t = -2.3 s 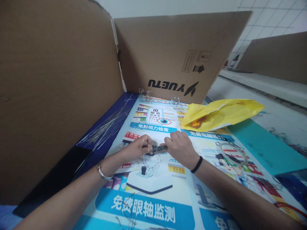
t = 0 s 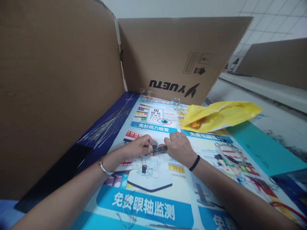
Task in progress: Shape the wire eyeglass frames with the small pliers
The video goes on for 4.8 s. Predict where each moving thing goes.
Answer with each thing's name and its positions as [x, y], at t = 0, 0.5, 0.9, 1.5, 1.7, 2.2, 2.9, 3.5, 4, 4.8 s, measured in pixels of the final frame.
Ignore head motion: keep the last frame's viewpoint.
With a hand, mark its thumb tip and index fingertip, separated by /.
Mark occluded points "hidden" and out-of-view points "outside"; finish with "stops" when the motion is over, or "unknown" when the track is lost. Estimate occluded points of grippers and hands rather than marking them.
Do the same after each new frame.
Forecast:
left hand: [154, 151]/[152, 146] [154, 150]/[152, 146] [154, 149]/[152, 144] [152, 147]/[148, 143] [151, 149]/[149, 144] [148, 149]/[151, 145] [150, 151]/[152, 147] [147, 151]/[153, 148] [152, 147]/[153, 147] [154, 149]/[150, 150]
right hand: [164, 143]/[168, 144] [163, 144]/[168, 144] [164, 144]/[168, 143] [169, 144]/[170, 140] [168, 143]/[170, 142] [166, 143]/[169, 142] [169, 145]/[169, 143] [168, 146]/[168, 144] [170, 146]/[170, 144] [165, 146]/[167, 146]

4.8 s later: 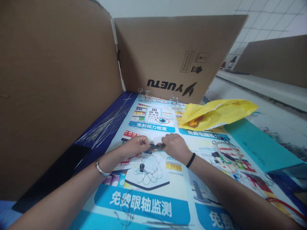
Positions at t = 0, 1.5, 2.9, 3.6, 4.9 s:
left hand: [151, 148]/[148, 149] [141, 143]/[146, 144] [148, 150]/[150, 146] [153, 149]/[151, 144] [152, 145]/[151, 148]
right hand: [163, 145]/[164, 144] [171, 145]/[172, 146] [166, 140]/[171, 143] [166, 141]/[171, 143] [168, 148]/[169, 144]

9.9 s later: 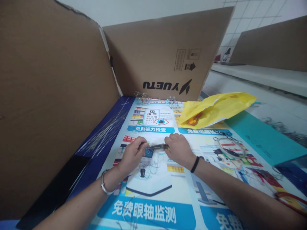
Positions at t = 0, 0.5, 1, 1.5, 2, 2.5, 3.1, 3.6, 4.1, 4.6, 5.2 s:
left hand: [147, 144]/[148, 147] [148, 144]/[147, 147] [148, 144]/[147, 148] [148, 145]/[147, 149] [148, 146]/[148, 142] [151, 147]/[147, 144] [148, 151]/[147, 147] [150, 149]/[145, 146] stops

